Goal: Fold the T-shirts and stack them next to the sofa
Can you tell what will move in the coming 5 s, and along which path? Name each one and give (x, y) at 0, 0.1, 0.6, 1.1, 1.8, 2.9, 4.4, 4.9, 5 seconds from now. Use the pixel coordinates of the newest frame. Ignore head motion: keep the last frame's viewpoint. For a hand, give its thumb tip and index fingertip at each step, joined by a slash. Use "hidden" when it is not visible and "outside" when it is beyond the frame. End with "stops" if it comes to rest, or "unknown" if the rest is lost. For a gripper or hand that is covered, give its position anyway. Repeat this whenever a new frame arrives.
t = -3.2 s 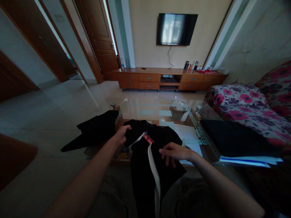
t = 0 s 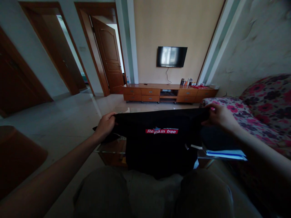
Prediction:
black T-shirt with red logo and white trim: (160, 142) (161, 142) (158, 139) (158, 133) (158, 132) (157, 138) stops
left hand: (116, 119)/(121, 118) (117, 118)/(120, 117) (118, 110)/(120, 113) (108, 106)/(110, 107) (132, 107)/(129, 112) (145, 122)/(146, 121) (146, 122)/(146, 118) (145, 121)/(144, 118) (145, 120)/(142, 117)

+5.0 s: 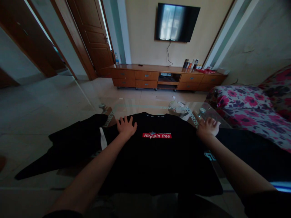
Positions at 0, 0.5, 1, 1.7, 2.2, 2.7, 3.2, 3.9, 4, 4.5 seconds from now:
black T-shirt with red logo and white trim: (157, 154) (156, 154) (155, 157) (156, 167) (157, 165) (159, 167) (160, 165) (158, 164) (159, 165) (161, 165)
left hand: (137, 123)/(133, 117) (142, 125)/(141, 118) (134, 133)/(135, 126) (110, 143)/(98, 142) (116, 140)/(109, 137) (130, 143)/(134, 133) (140, 154)/(136, 140) (119, 147)/(119, 137) (122, 145)/(121, 134) (136, 148)/(136, 137)

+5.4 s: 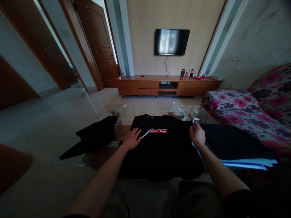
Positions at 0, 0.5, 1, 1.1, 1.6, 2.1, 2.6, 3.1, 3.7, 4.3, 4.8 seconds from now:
right hand: (190, 128)/(192, 125) (177, 138)/(174, 133) (175, 131)/(176, 130) (172, 131)/(173, 126) (167, 126)/(173, 122) (169, 122)/(175, 120) (170, 120)/(175, 118) (174, 121)/(172, 118) (181, 122)/(180, 121) (193, 144)/(188, 141) (190, 139)/(188, 139)

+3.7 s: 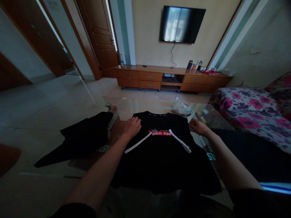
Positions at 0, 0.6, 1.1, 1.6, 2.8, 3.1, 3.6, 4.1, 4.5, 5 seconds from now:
black T-shirt with red logo and white trim: (161, 151) (160, 157) (160, 157) (160, 156) (160, 159) (161, 161) (161, 161) (160, 163) (162, 176) (162, 179)
left hand: (140, 124)/(141, 122) (138, 143)/(139, 135) (138, 143)/(140, 135) (140, 145)/(140, 134) (130, 152)/(132, 141) (117, 162)/(114, 163) outside outside/(102, 213) outside outside/(119, 199)
right hand: (192, 126)/(190, 124) (209, 159)/(201, 153) (205, 152)/(202, 150) (184, 149)/(185, 139) (196, 154)/(197, 144) (207, 165)/(206, 164) outside outside outside (231, 202)/(216, 173)

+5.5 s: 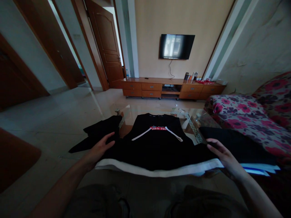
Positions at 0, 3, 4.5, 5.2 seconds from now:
black T-shirt with red logo and white trim: (159, 148) (157, 146) (160, 140) (158, 139)
left hand: (116, 141)/(116, 135) (99, 146)/(98, 150) (125, 140)/(129, 131) (122, 140)/(127, 130)
right hand: (209, 148)/(206, 140) (217, 147)/(215, 152) (193, 141)/(191, 133) (191, 140)/(192, 131)

